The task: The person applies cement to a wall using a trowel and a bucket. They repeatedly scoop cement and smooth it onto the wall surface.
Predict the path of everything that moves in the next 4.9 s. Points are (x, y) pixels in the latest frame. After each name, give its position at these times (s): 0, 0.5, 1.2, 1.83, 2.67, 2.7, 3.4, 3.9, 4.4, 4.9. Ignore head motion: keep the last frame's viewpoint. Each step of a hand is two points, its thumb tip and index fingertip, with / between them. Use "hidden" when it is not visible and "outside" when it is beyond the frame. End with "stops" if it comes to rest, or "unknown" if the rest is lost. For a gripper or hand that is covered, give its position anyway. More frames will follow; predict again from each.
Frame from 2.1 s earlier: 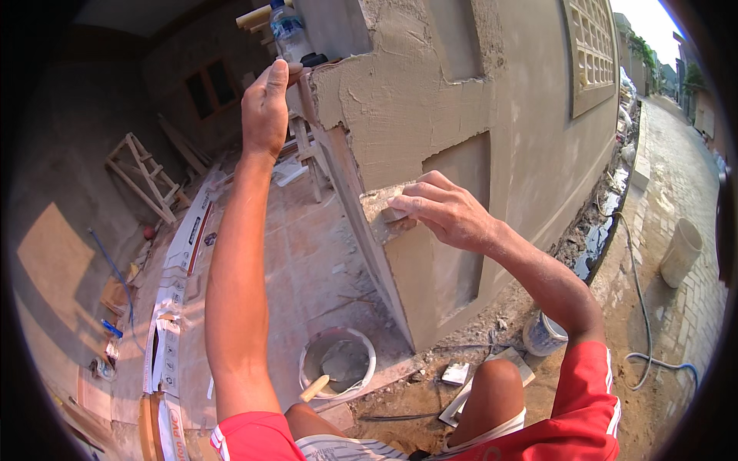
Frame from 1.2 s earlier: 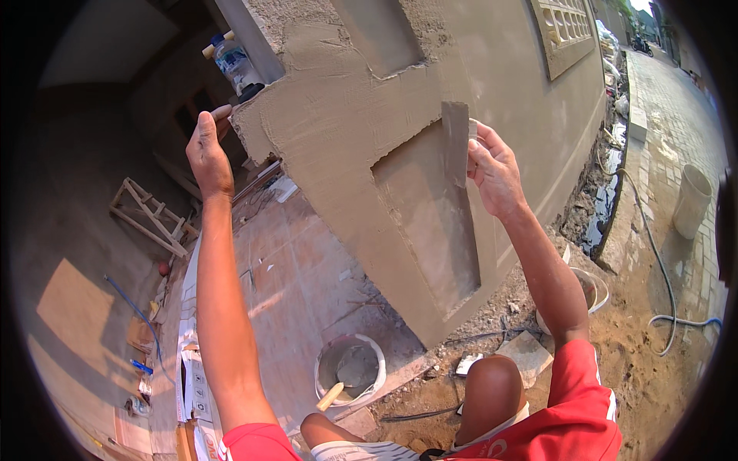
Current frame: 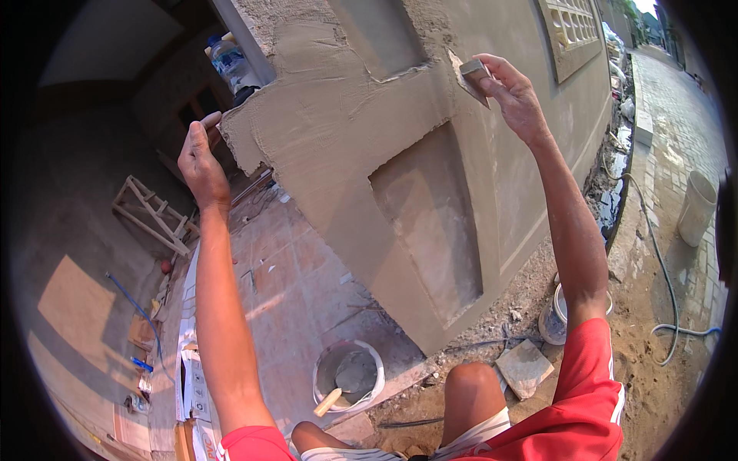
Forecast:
rectangular plastering trowel with block handle: (468, 77) (456, 152) (453, 173) (442, 105) (343, 179) (332, 197) (350, 177) (351, 176) (457, 50) (439, 71)
right hand: (480, 80)/(470, 60) (474, 142)/(454, 131) (472, 156)/(456, 143) (449, 105)/(452, 90) (371, 188)/(367, 159) (365, 201)/(358, 172) (385, 175)/(383, 145) (390, 167)/(387, 136) (457, 30)/(451, 27) (436, 48)/(432, 45)

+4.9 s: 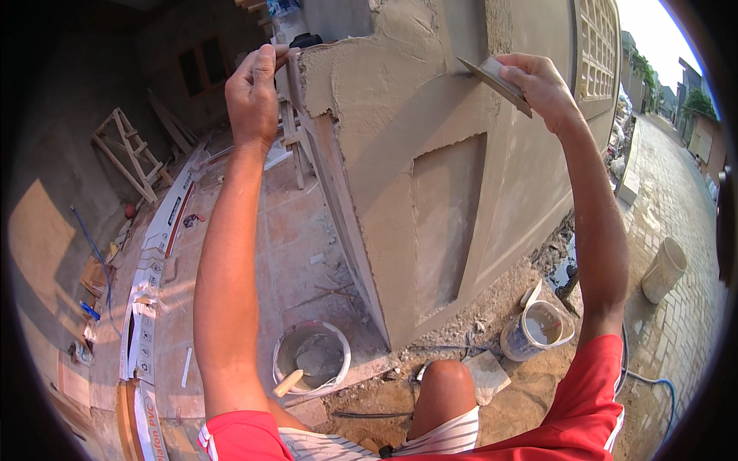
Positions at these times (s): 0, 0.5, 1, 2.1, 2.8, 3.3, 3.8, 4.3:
rectangular plastering trowel with block handle: (496, 86) (486, 82) (481, 75) (489, 71) (472, 69) (466, 103) (431, 111) (366, 191)
left hand: (268, 46)/(289, 48) (267, 45)/(289, 49) (265, 46)/(284, 50) (251, 48)/(269, 50) (250, 49)/(269, 50) (253, 48)/(273, 50) (258, 47)/(277, 48) (263, 47)/(283, 48)
right hand: (503, 67)/(496, 62) (495, 64)/(483, 62) (494, 61)/(481, 58) (502, 62)/(491, 60) (488, 60)/(483, 59) (479, 109)/(472, 88) (443, 126)/(455, 93) (399, 183)/(387, 153)

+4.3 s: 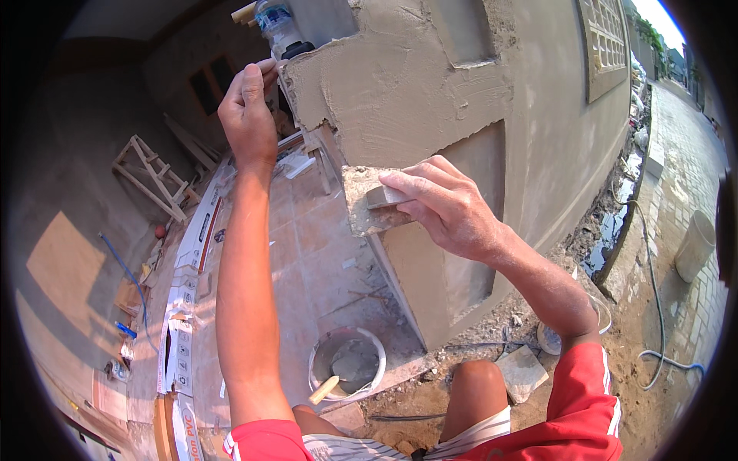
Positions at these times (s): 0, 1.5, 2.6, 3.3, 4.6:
rectangular plastering trowel with block handle: (378, 199) (401, 203) (413, 283) (426, 331) (405, 243)
left hand: (251, 66)/(275, 62) (248, 59)/(271, 59) (246, 58)/(271, 59) (245, 51)/(263, 55) (239, 49)/(254, 45)
right hand: (412, 187)/(395, 157) (434, 209)/(411, 195) (436, 289)/(414, 282) (437, 335)/(423, 328) (428, 245)/(409, 239)

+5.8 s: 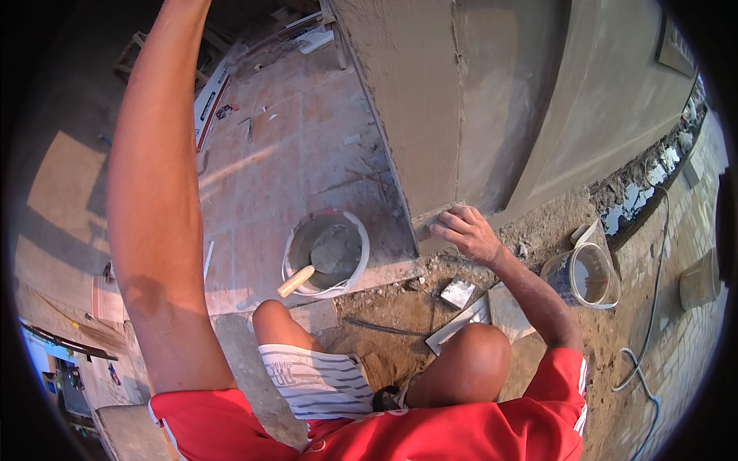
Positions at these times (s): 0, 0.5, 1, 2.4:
rectangular plastering trowel with block handle: (438, 227) outside (387, 103) (460, 59)
right hand: (450, 236)/(433, 228) (449, 7)/outside (424, 117)/(391, 99) (481, 57)/(463, 33)

